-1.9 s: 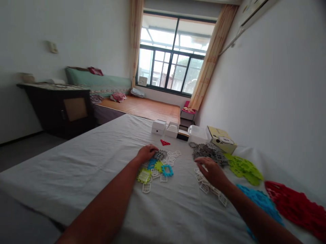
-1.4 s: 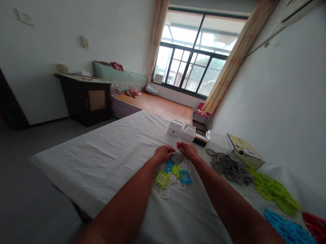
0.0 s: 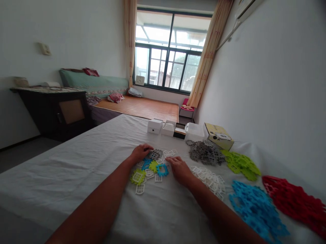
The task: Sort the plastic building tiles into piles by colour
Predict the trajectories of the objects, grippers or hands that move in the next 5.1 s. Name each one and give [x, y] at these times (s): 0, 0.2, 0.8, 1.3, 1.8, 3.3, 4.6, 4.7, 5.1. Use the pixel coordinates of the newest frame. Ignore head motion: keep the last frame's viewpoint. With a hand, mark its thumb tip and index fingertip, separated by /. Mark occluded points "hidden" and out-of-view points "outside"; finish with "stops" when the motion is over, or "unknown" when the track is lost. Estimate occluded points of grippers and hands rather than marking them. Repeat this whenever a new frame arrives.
right hand: [173, 166]/[165, 161] [170, 171]/[167, 167] [190, 163]/[186, 163] [172, 169]/[169, 164] [176, 167]/[173, 165] [171, 167]/[168, 162] [171, 156]/[173, 150] [170, 153]/[171, 148] [168, 164]/[163, 158]

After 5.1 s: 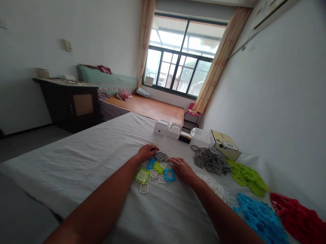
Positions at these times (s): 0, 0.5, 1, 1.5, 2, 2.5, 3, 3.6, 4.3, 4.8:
small white square tile: [176, 160] [175, 167] [177, 169] [179, 172] [182, 175] [185, 176] [190, 174] hidden hidden hidden
small white square tile: [170, 161] [173, 167] [173, 167] [176, 169] [179, 176] [180, 175] [182, 178] [182, 178] hidden hidden
right hand: [173, 166]/[168, 160] [182, 168]/[176, 164] [189, 167]/[185, 163] [178, 171]/[174, 169] [186, 172]/[182, 169] [182, 180]/[178, 173] [192, 172]/[190, 171] [183, 179]/[177, 178] [183, 173]/[179, 168] [171, 182]/[167, 177]

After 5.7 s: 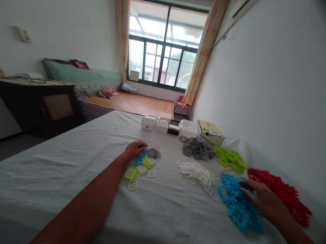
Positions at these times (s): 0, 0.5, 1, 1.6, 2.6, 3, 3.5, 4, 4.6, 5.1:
grey lattice tile: [154, 154] [154, 154] [154, 154] [154, 154] [154, 154] [157, 162] [160, 164] [169, 148] [179, 164] [172, 144]
right hand: [241, 188]/[240, 184] [165, 168]/[160, 165] [158, 163]/[154, 162] [160, 170]/[158, 166] [161, 164]/[157, 158] [159, 169]/[155, 161] [161, 168]/[158, 163] [172, 147]/[171, 146] [183, 161]/[181, 160] [174, 141]/[174, 140]

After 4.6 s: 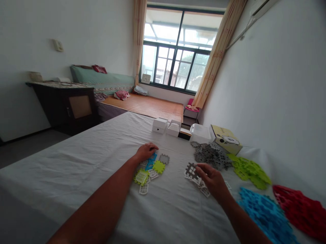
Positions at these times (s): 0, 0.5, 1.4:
grey lattice tile: [192, 171] [183, 148] [194, 144]
right hand: [196, 169]/[194, 167] [185, 146]/[185, 144] [198, 145]/[196, 142]

